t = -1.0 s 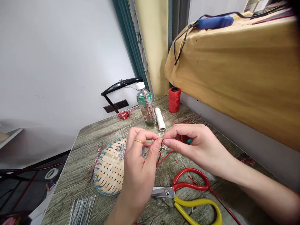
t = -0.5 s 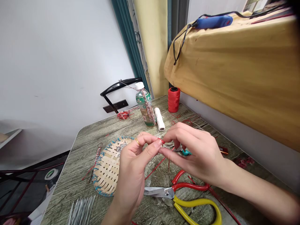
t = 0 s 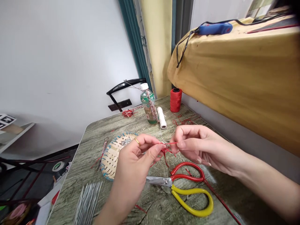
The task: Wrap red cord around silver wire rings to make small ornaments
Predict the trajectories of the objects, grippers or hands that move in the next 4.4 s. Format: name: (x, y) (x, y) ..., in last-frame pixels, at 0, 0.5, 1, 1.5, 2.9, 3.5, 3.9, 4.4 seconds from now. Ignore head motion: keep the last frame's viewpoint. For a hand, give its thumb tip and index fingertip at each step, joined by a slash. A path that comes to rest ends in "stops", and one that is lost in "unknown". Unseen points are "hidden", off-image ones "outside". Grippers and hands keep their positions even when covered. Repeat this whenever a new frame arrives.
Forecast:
silver wire ring wrapped in red cord: (165, 148) outside outside outside outside outside outside (172, 220)
long red cord: (172, 145) outside outside outside outside outside outside (172, 219)
left hand: (163, 146)/(164, 148) outside outside outside outside outside outside (169, 218)/outside
right hand: (173, 146)/(183, 150) outside unknown

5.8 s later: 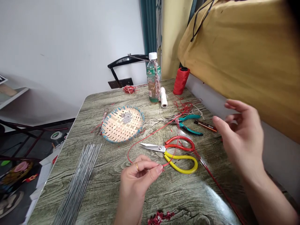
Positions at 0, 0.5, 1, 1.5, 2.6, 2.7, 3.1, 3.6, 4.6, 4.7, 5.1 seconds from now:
silver wire ring wrapped in red cord: (162, 167) (167, 171) (168, 176) (172, 181) (166, 169) (165, 168) (165, 168) (167, 170) (160, 167) (160, 167) (165, 169)
long red cord: (174, 157) (172, 169) (171, 174) (173, 178) (167, 168) (166, 167) (174, 170) (170, 170) (170, 165) (171, 162) (170, 158)
left hand: (162, 166)/(162, 171) (163, 171)/(166, 172) (163, 175)/(171, 171) (167, 183)/(173, 186) (160, 167)/(166, 168) (160, 167)/(166, 168) (161, 165)/(162, 172) (165, 169)/(165, 172) (156, 168)/(159, 156) (156, 168)/(163, 159) (161, 168)/(168, 168)

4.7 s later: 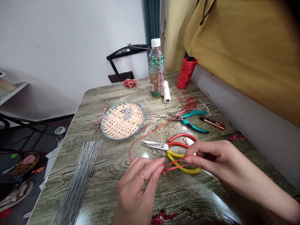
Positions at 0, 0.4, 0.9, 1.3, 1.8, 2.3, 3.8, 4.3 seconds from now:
silver wire ring wrapped in red cord: (163, 170) (168, 172) (171, 176) (178, 190) (176, 182) (167, 171) (153, 165) (164, 171)
long red cord: (176, 164) (174, 159) (175, 173) (177, 183) (175, 179) (169, 170) (182, 167) (165, 172)
left hand: (159, 170)/(167, 162) (164, 170)/(172, 170) (163, 174)/(173, 169) (174, 185)/(177, 189) (169, 182)/(178, 184) (162, 170)/(167, 174) (150, 160)/(152, 162) (159, 167)/(163, 167)
right hand: (184, 160)/(187, 165) (184, 158)/(176, 147) (183, 173)/(181, 179) (178, 175)/(186, 187) (169, 178)/(183, 188) (170, 175)/(169, 174) (210, 173)/(216, 176) (175, 176)/(162, 161)

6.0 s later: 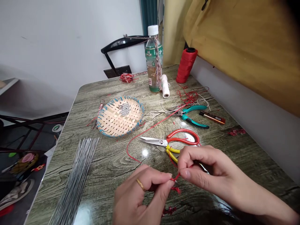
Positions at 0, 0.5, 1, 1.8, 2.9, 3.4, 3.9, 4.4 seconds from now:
silver wire ring wrapped in red cord: (174, 185) (180, 191) (170, 176) (168, 173) (160, 166) (160, 167) (162, 163) (161, 157)
long red cord: (177, 177) (179, 182) (170, 162) (172, 172) (168, 158) (155, 155) (153, 153) (157, 150)
copper-colored lighter: (213, 117) (213, 117) (213, 117) (213, 117) (214, 117) (216, 110) (184, 146) (176, 152)
left hand: (167, 182)/(173, 184) (173, 187)/(179, 192) (162, 172)/(169, 173) (168, 175)/(164, 177) (161, 163)/(156, 166) (159, 173)/(160, 176) (160, 168)/(162, 168) (164, 159)/(160, 159)
right hand: (177, 171)/(187, 184) (177, 175)/(188, 184) (171, 168)/(173, 168) (177, 176)/(175, 172) (217, 116)/(215, 113) (215, 116)/(216, 117) (178, 132)/(183, 162) (171, 140)/(180, 158)

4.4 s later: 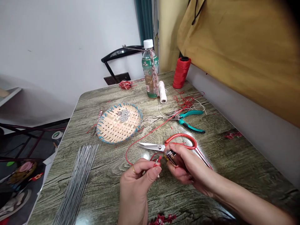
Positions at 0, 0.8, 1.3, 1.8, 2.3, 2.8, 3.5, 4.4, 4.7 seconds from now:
silver wire ring wrapped in red cord: (157, 163) (160, 162) (163, 166) (166, 171) (164, 172) (162, 167) (161, 166) (164, 170) (164, 171)
long red cord: (154, 156) (156, 155) (157, 157) (159, 159) (160, 160) (160, 158) (173, 168) (167, 170) (166, 171)
copper-colored lighter: (172, 157) (171, 163) (183, 151) (186, 147) (198, 124) (209, 123) stops
right hand: (167, 146)/(177, 163) (165, 150)/(173, 166) (165, 170)/(164, 164) (170, 151)/(185, 165) (195, 126)/(198, 123) (167, 175)/(168, 175) (183, 175)/(192, 170) (172, 170)/(169, 172) (175, 170)/(171, 177)

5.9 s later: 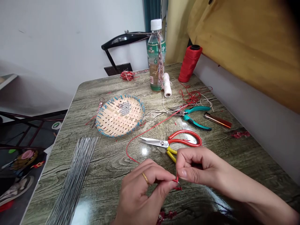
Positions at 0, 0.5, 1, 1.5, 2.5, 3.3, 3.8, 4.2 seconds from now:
silver wire ring wrapped in red cord: (178, 185) (178, 179) (173, 177) (162, 163) (164, 163) (163, 162) (166, 168) (169, 173)
long red cord: (177, 178) (178, 177) (174, 173) (164, 157) (167, 170) (171, 166) (172, 164) (172, 170)
left hand: (172, 179)/(176, 185) (170, 179)/(176, 177) (167, 175)/(175, 166) (155, 162)/(161, 166) (164, 162)/(162, 171) (161, 161)/(162, 170) (163, 168)/(165, 161) (162, 172)/(172, 169)
right hand: (176, 169)/(186, 179) (168, 177)/(179, 183) (168, 179)/(180, 183) (172, 163)/(171, 160) (170, 173)/(175, 180) (170, 173)/(161, 159) (174, 165)/(175, 173) (176, 170)/(181, 181)

